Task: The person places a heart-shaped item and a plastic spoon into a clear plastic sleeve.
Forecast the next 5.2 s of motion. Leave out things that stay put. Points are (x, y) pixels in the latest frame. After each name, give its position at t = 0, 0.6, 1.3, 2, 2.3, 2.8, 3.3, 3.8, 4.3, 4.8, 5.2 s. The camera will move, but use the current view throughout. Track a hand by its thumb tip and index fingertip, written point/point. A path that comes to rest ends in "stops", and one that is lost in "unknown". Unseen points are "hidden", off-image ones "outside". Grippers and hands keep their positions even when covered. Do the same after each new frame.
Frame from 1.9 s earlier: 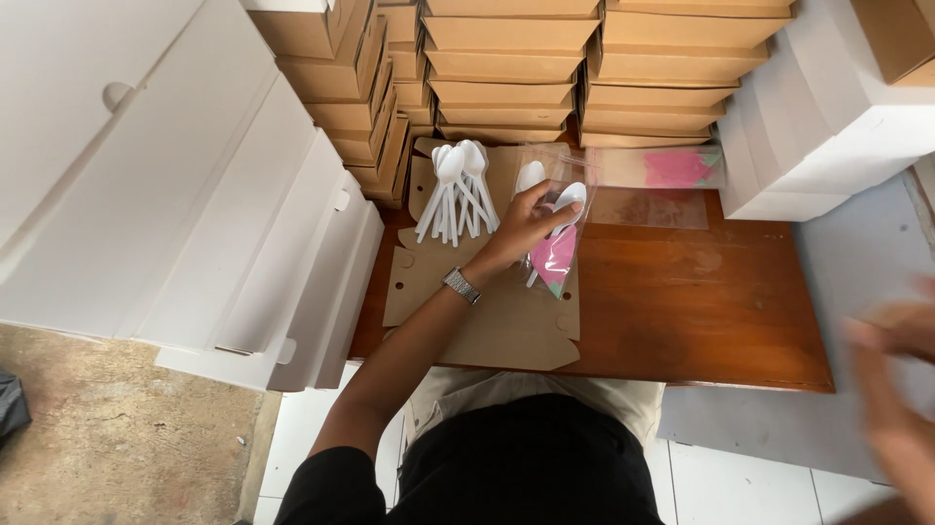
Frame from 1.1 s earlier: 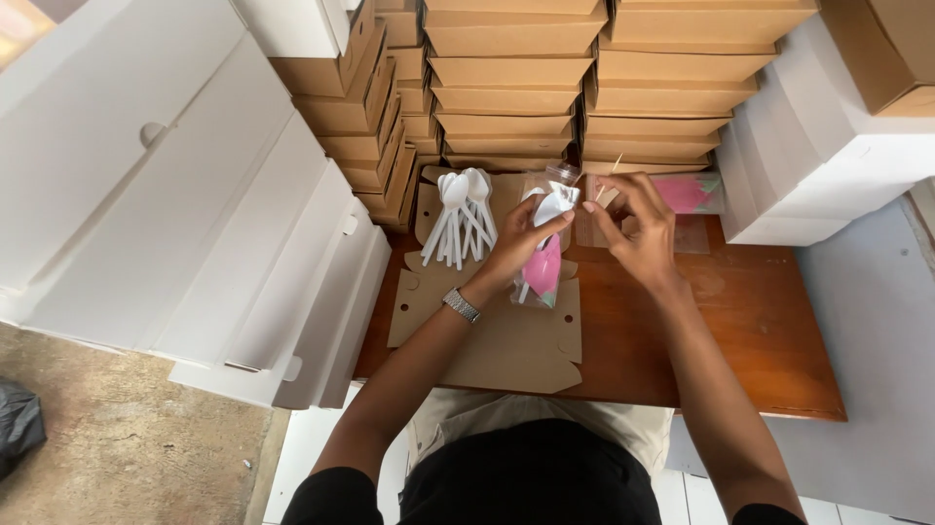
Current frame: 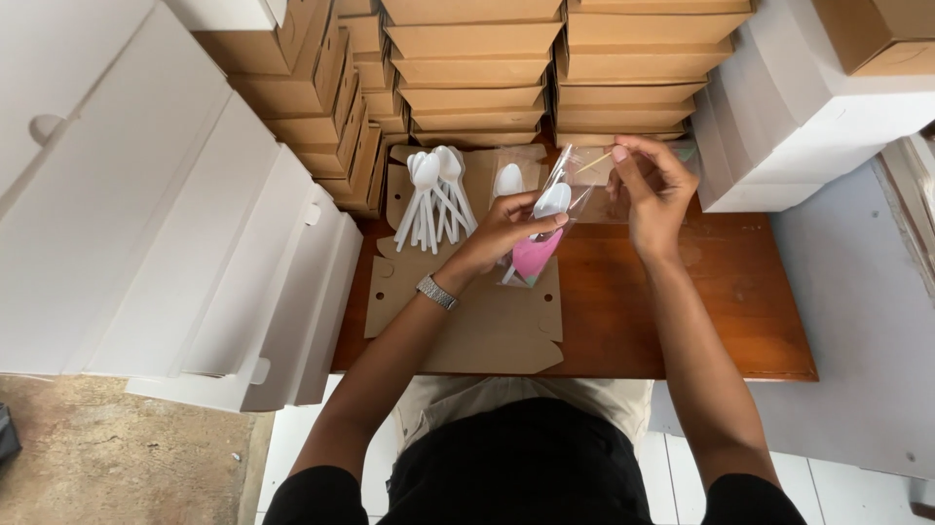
clear plastic sleeve with white spoon and pink folded napkin: (545, 223) (547, 231) (556, 253) (553, 248) (554, 244) (551, 239) (545, 234) (559, 207) (572, 183) (576, 167) (547, 150)
wooden toothpick: (593, 162) (585, 168) (570, 210) hidden hidden hidden hidden hidden hidden hidden hidden
left hand: (566, 222)/(566, 197) (566, 225)/(562, 203) (578, 245)/(578, 228) (570, 240)/(570, 224) (573, 236)/(570, 216) (570, 227)/(570, 208) (567, 232)/(564, 209) (562, 208)/(553, 186) (562, 213)/(559, 200) (564, 216)/(558, 191) (559, 191)/(558, 173)
right hand: (620, 149)/(619, 141) (605, 157)/(606, 153) (586, 205)/(588, 192) (585, 207)/(582, 197) (583, 195)/(582, 200) (563, 214)/(563, 201) (563, 207)/(555, 193) (564, 186)/(569, 174) (581, 168)/(586, 163) (567, 175)/(576, 174) (550, 188)/(552, 180)

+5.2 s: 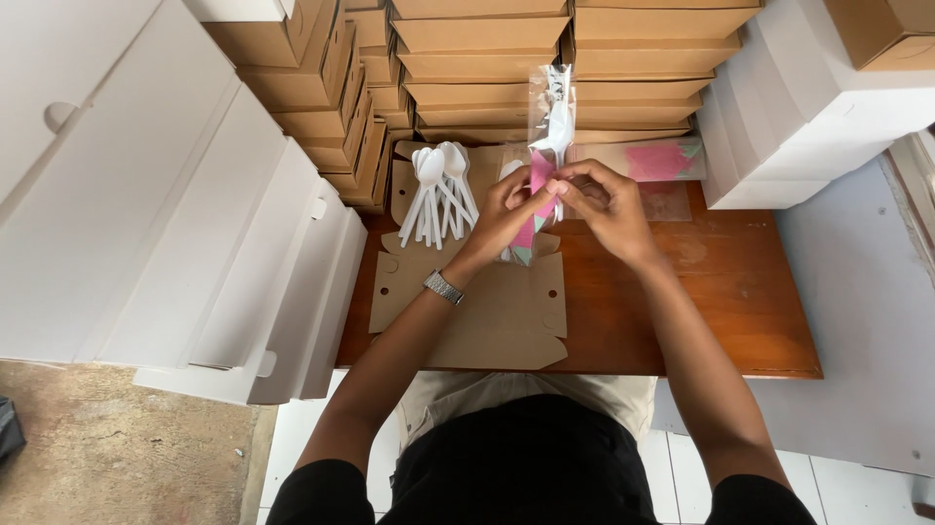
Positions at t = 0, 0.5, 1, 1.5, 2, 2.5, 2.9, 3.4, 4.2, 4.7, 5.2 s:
clear plastic sleeve with white spoon and pink folded napkin: (549, 146) (541, 146) (567, 163) (571, 164) (557, 165) (549, 162) (538, 152) (541, 153) (546, 155) (547, 151) (545, 163)
left hand: (561, 187)/(560, 169) (543, 188)/(535, 166) (552, 205)/(545, 177) (562, 200)/(549, 187) (556, 195)/(535, 195) (567, 206)/(550, 165) (554, 196)/(537, 171) (556, 193)/(540, 179) (571, 198)/(554, 181) (567, 201)/(549, 183) (563, 202)/(549, 182)
right hand: (552, 184)/(554, 176) (550, 197)/(556, 181) (633, 419)/(606, 417) (614, 400)/(614, 364) (593, 406)/(584, 370) (619, 287)/(615, 300) (551, 183)/(557, 172) (554, 204)/(553, 191) (551, 213)/(552, 197) stops

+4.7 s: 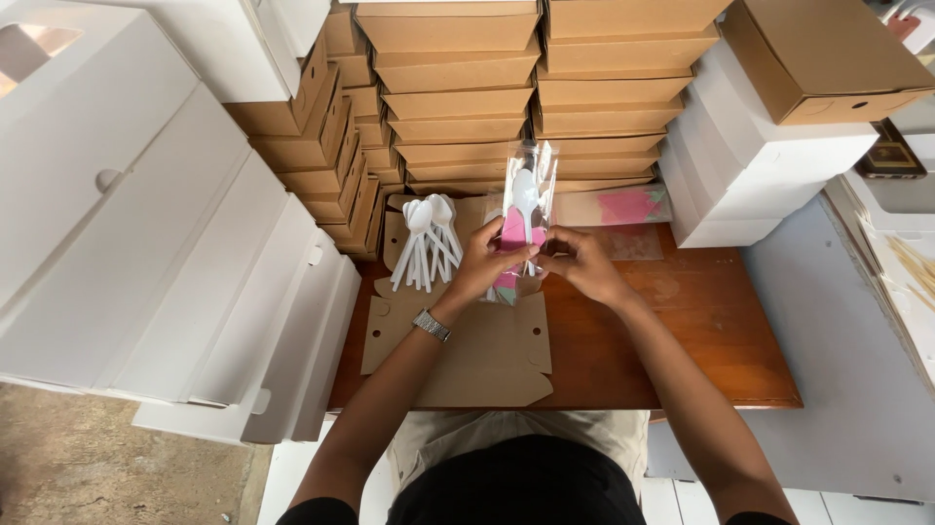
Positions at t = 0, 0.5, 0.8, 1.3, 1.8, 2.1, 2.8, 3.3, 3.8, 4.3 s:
clear plastic sleeve with white spoon and pink folded napkin: (526, 209) (526, 219) (535, 201) (536, 199) (540, 197) (539, 199) (537, 200) (532, 202) (523, 201) (542, 194)
left hand: (546, 252)/(529, 237) (544, 253)/(530, 236) (542, 253)/(533, 227) (542, 255)/(532, 238) (542, 255)/(534, 233) (542, 255)/(533, 234) (544, 251)/(537, 229) (536, 238)/(527, 222) (525, 233)/(518, 222) (539, 247)/(531, 232)
right hand: (530, 259)/(529, 244) (533, 264)/(535, 247) (537, 252)/(540, 242) (537, 247)/(540, 238) (537, 245)/(539, 239) (537, 245)/(541, 243) (539, 244)/(540, 237) (535, 248)/(539, 240) (533, 250)/(538, 241) (544, 238)/(547, 236)

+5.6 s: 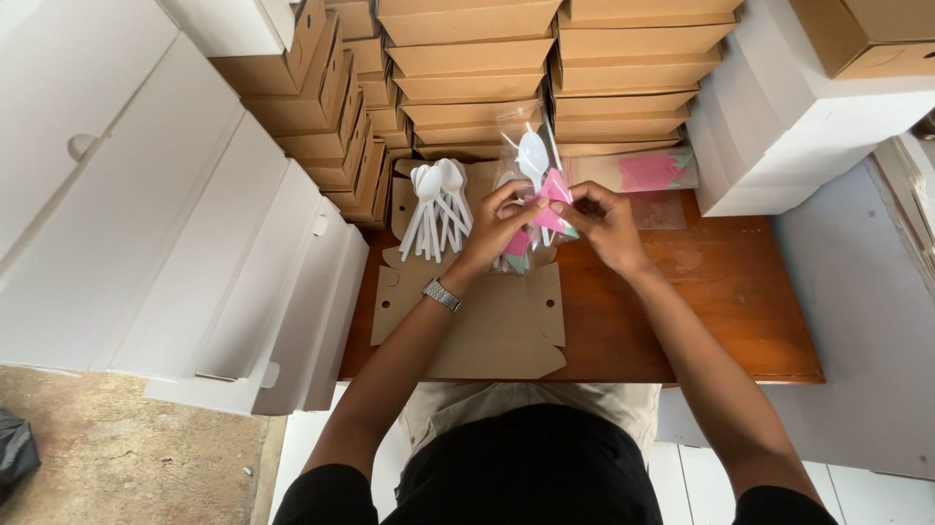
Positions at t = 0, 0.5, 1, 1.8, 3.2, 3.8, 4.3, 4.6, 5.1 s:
clear plastic sleeve with white spoon and pink folded napkin: (536, 175) (535, 170) (529, 164) (533, 175) (550, 213) (562, 192) (557, 169) (539, 186) (530, 226)
left hand: (544, 207)/(539, 185) (554, 222)/(551, 194) (556, 224)/(547, 194) (545, 202)/(537, 192) (549, 212)/(538, 190) (554, 224)/(550, 202) (522, 190)/(520, 175) (516, 211)/(511, 187) (521, 200)/(514, 182)
right hand: (553, 208)/(558, 203) (554, 211)/(558, 199) (546, 215)/(549, 205) (552, 215)/(555, 207) (570, 197)/(569, 195) (561, 198)/(567, 201) (554, 203)/(562, 194) (547, 227)/(557, 174) (539, 226)/(537, 201)

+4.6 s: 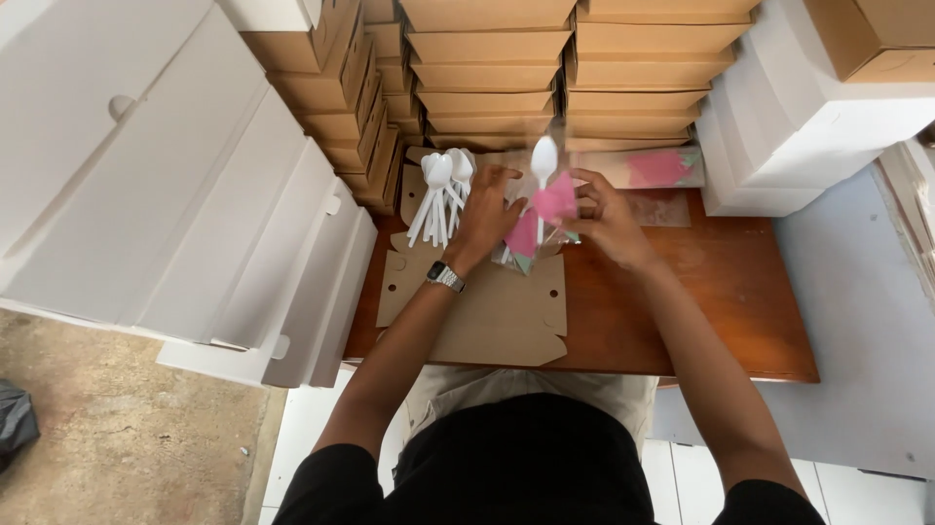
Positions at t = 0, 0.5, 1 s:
clear plastic sleeve with white spoon and pink folded napkin: (551, 181) (539, 221) (530, 215)
left hand: (525, 206)/(522, 181) (531, 195)/(525, 176) (514, 185)/(518, 169)
right hand: (557, 223)/(570, 170) (549, 222)/(548, 196) (536, 224)/(544, 205)

